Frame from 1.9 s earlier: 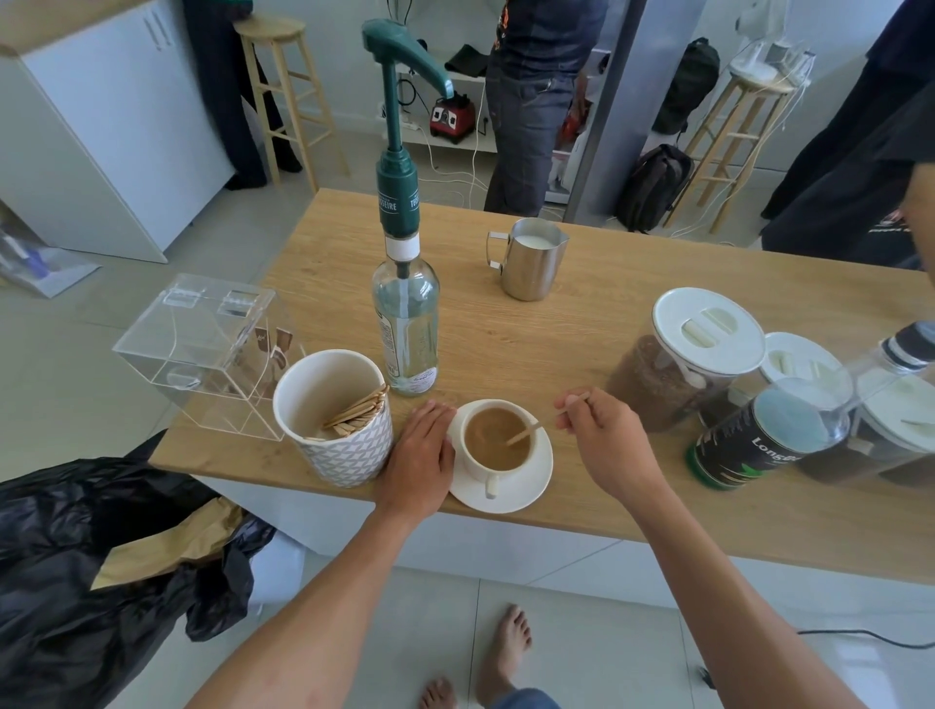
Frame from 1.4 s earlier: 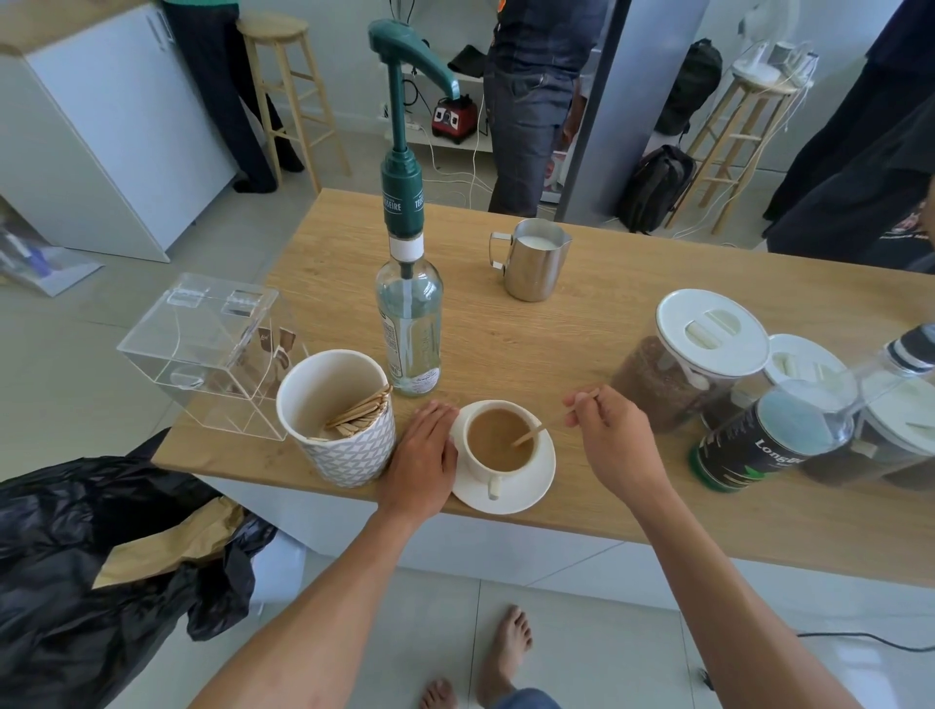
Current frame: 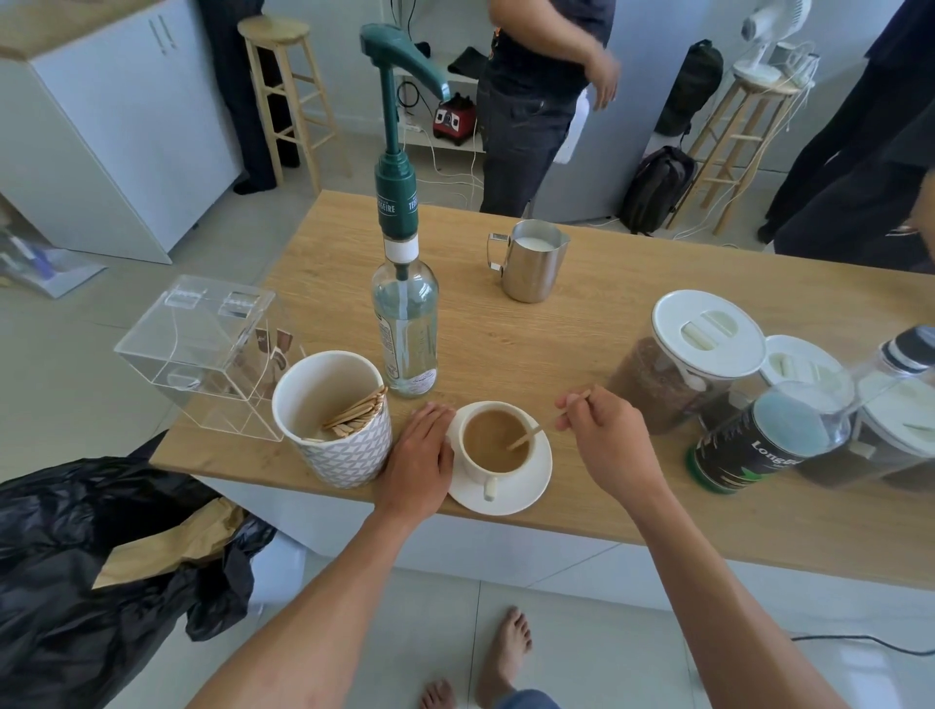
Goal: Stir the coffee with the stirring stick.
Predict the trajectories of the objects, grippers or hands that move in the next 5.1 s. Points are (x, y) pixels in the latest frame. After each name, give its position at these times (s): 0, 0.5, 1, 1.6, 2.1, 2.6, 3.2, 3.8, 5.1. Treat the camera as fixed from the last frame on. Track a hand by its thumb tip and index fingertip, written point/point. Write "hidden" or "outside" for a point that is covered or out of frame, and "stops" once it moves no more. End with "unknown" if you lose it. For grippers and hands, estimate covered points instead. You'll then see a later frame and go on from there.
wooden stirring stick: (545, 424) (549, 422) (548, 408) (544, 424) (548, 420) (549, 418) (543, 425) (544, 414) (531, 411)
right hand: (578, 395)/(557, 408) (580, 395)/(559, 409) (582, 391)/(559, 403) (578, 394)/(556, 410) (581, 392)/(560, 404) (581, 393)/(559, 403) (574, 399)/(552, 415) (578, 395)/(556, 405) (555, 387)/(540, 400)

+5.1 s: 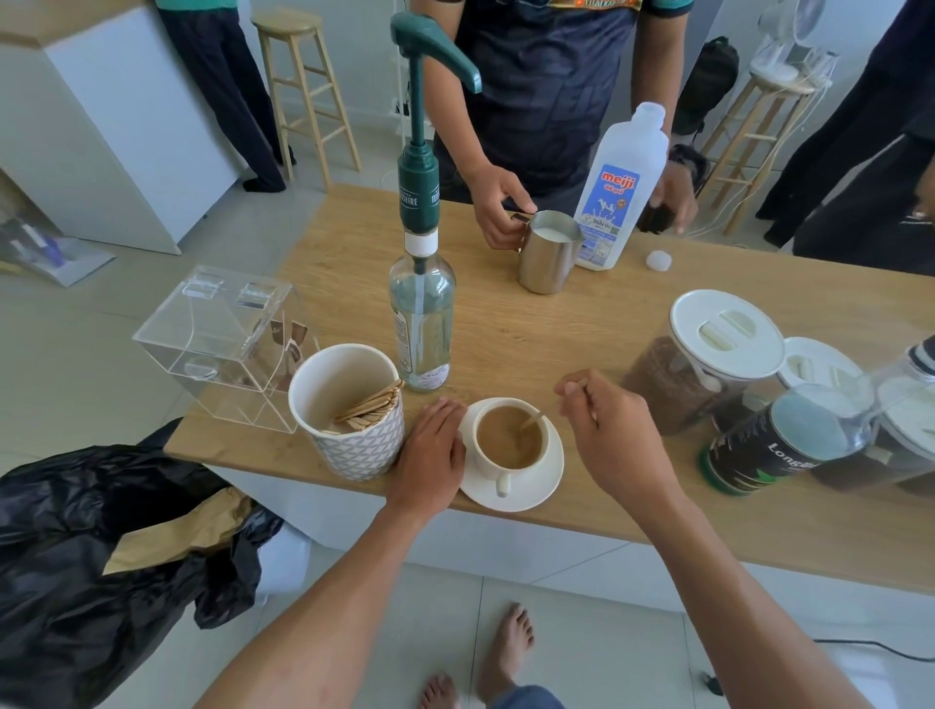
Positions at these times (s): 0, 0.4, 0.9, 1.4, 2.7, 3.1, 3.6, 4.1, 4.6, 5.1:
right hand: (573, 385)/(557, 397) (559, 398)/(543, 412) (556, 400)/(541, 410) (571, 385)/(555, 396) (560, 402)/(546, 419) (577, 391)/(562, 406) (569, 395)/(556, 407) (565, 402)/(551, 414) (563, 404)/(548, 409) (568, 398)/(551, 402)

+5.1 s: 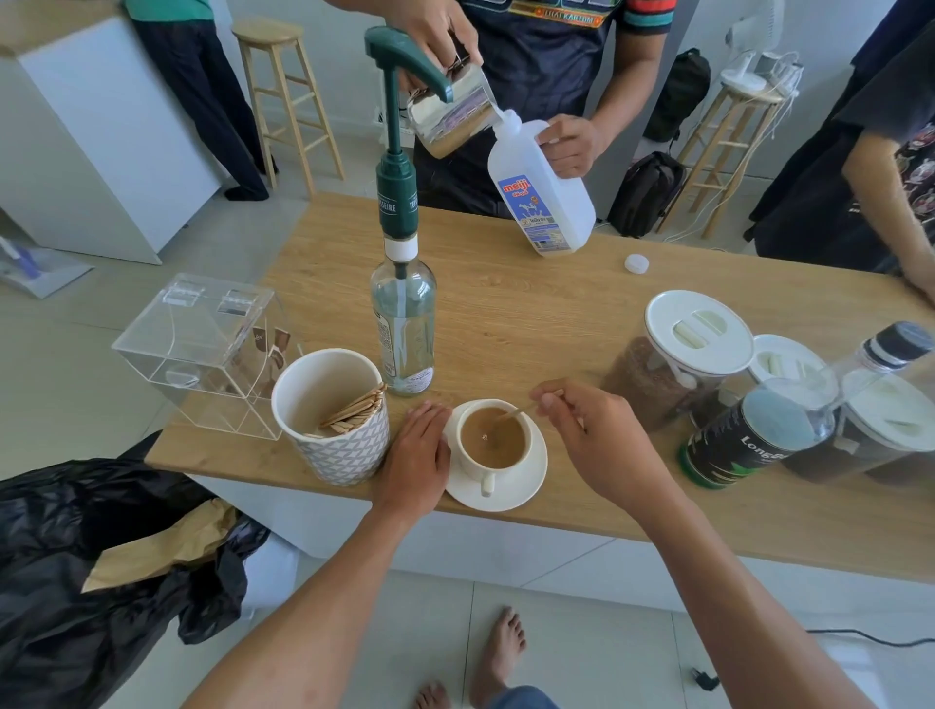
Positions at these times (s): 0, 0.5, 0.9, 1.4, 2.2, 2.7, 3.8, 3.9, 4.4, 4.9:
wooden stirring stick: (533, 403) (535, 406) (524, 417) (525, 411) (527, 408) (536, 403) (559, 410) (565, 412) (577, 447) (599, 462)
left hand: (440, 432)/(446, 406) (440, 433)/(447, 405) (440, 433)/(446, 405) (440, 432)/(446, 405) (440, 433)/(446, 407) (439, 433)/(445, 406) (437, 443)/(440, 410) (437, 448)/(439, 415) (446, 469)/(447, 432) (442, 474)/(448, 452)
right hand: (548, 396)/(532, 401) (548, 394)/(535, 398) (537, 404)/(524, 413) (540, 402)/(524, 407) (545, 400)/(528, 406) (556, 393)/(539, 399) (609, 385)/(587, 391) (619, 391)/(596, 394) (654, 447)/(630, 444) (672, 464)/(651, 459)

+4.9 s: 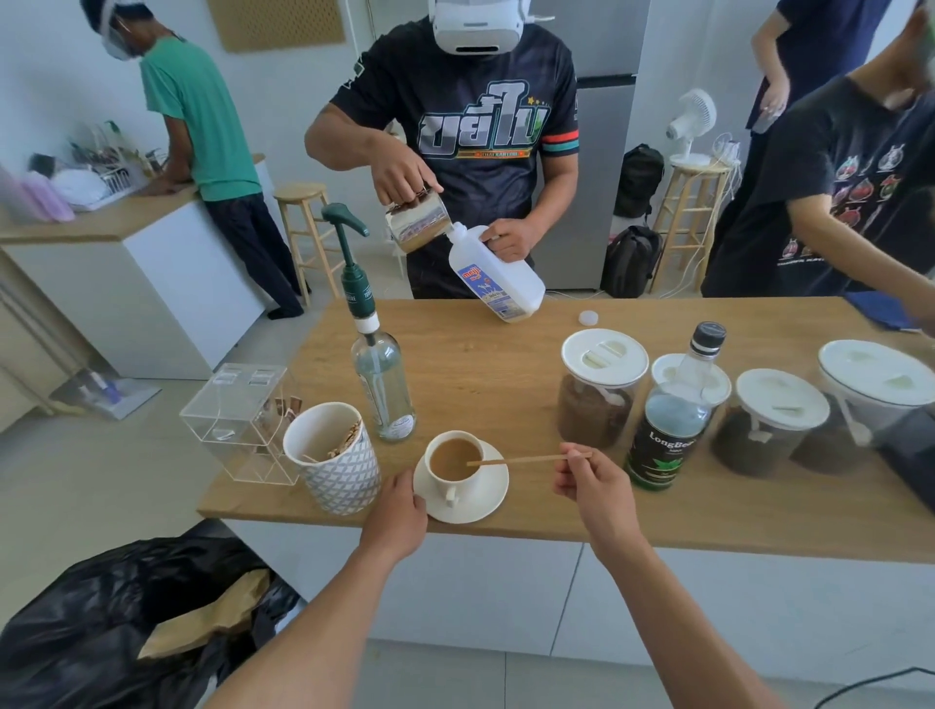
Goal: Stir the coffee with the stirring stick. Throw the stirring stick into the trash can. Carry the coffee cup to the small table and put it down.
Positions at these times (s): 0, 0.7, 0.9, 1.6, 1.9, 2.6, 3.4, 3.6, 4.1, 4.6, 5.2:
wooden stirring stick: (519, 459) (502, 464) (484, 454) (260, 488) (166, 541) (134, 608) hidden hidden hidden hidden hidden
left hand: (414, 493)/(421, 478) (395, 501)/(387, 469) (385, 506)/(382, 476) (210, 572)/(216, 590) (117, 635)/(125, 640) (56, 653)/(70, 653) (64, 644)/(79, 642) (69, 622)/(91, 624) (150, 571)/(138, 605) (298, 539)/(300, 566) (411, 474)/(406, 471)
right hand: (575, 454)/(557, 451) (543, 508)/(529, 500) (507, 515)/(504, 500) (300, 552)/(287, 552) (214, 593)/(198, 600) (164, 633)/(166, 637) (158, 585)/(167, 603) (154, 568)/(160, 586) (208, 559)/(198, 586) (360, 539)/(351, 561) (499, 481)/(495, 506)

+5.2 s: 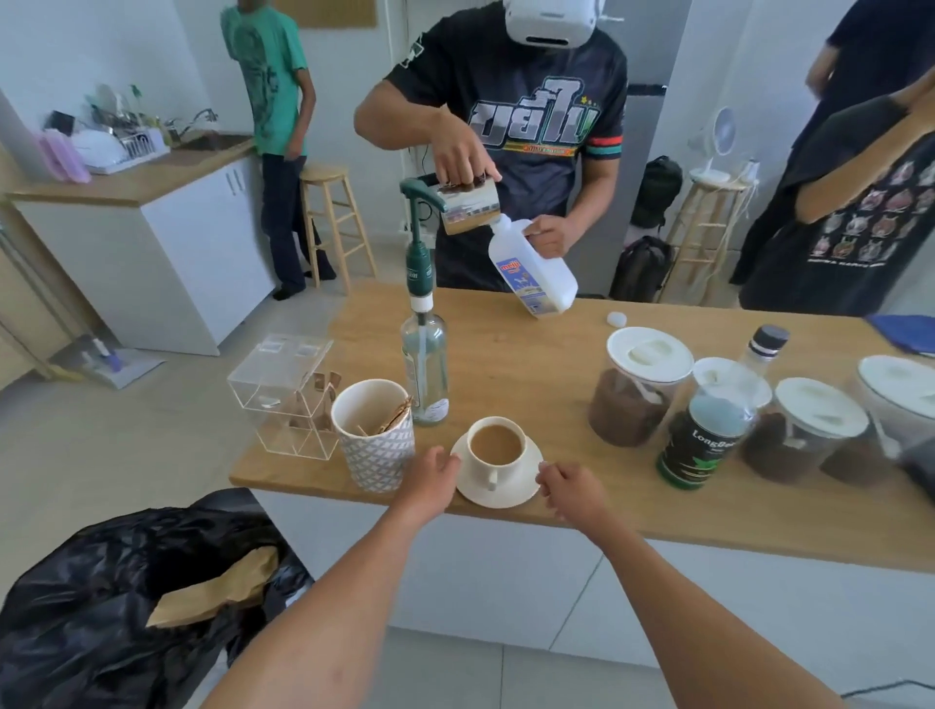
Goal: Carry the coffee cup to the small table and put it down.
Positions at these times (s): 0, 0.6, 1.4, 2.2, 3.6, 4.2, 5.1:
white coffee cup with saucer: (495, 456) (497, 463) (500, 467) (597, 523) outside hidden hidden
left hand: (456, 454)/(446, 453) (465, 420)/(469, 436) (473, 432)/(468, 444) (575, 484)/(570, 495) outside unknown
right hand: (544, 467)/(538, 491) (522, 431)/(522, 455) (521, 448)/(519, 457) (630, 516)/(628, 525) outside unknown

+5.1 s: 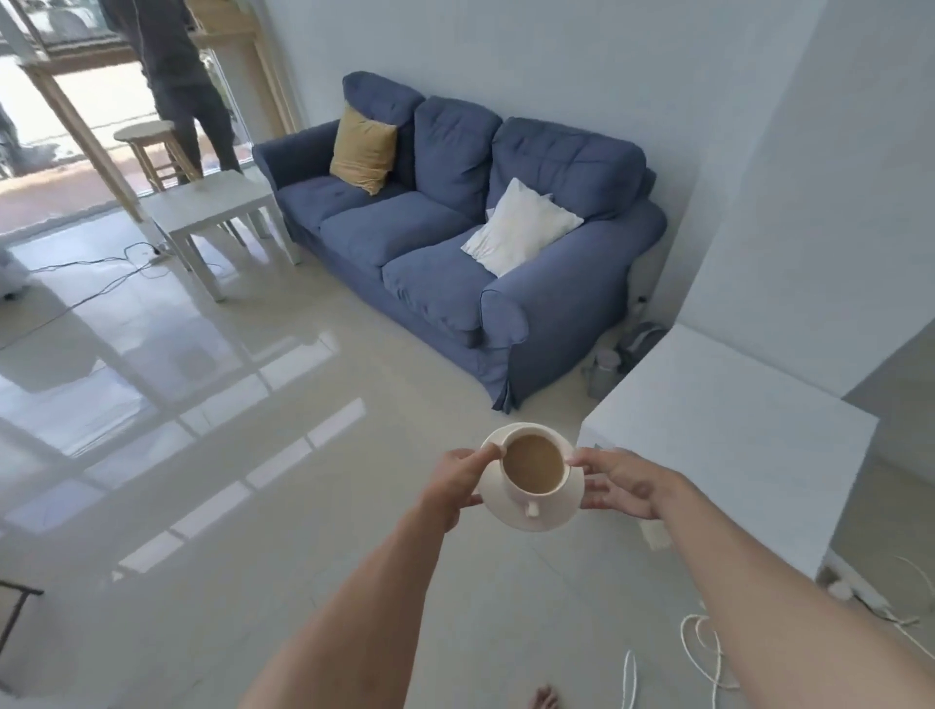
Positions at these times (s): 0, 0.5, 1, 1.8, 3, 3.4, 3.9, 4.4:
white coffee cup with saucer: (532, 472) (616, 390) (662, 344) (756, 317) (756, 372) (742, 395) (739, 403) (737, 405)
left hand: (502, 452)/(502, 465) (591, 367)/(592, 378) (646, 319)/(644, 332) (740, 294)/(735, 305) (746, 354)/(746, 360) (734, 378)/(736, 381) (731, 386)/(729, 396) (725, 384)/(701, 382)
right hand: (563, 461)/(560, 463) (647, 387)/(642, 392) (690, 348)/(690, 351) (784, 319)/(782, 322) (774, 378)/(773, 379) (759, 401)/(755, 406) (756, 407)/(753, 408) (766, 402)/(772, 420)

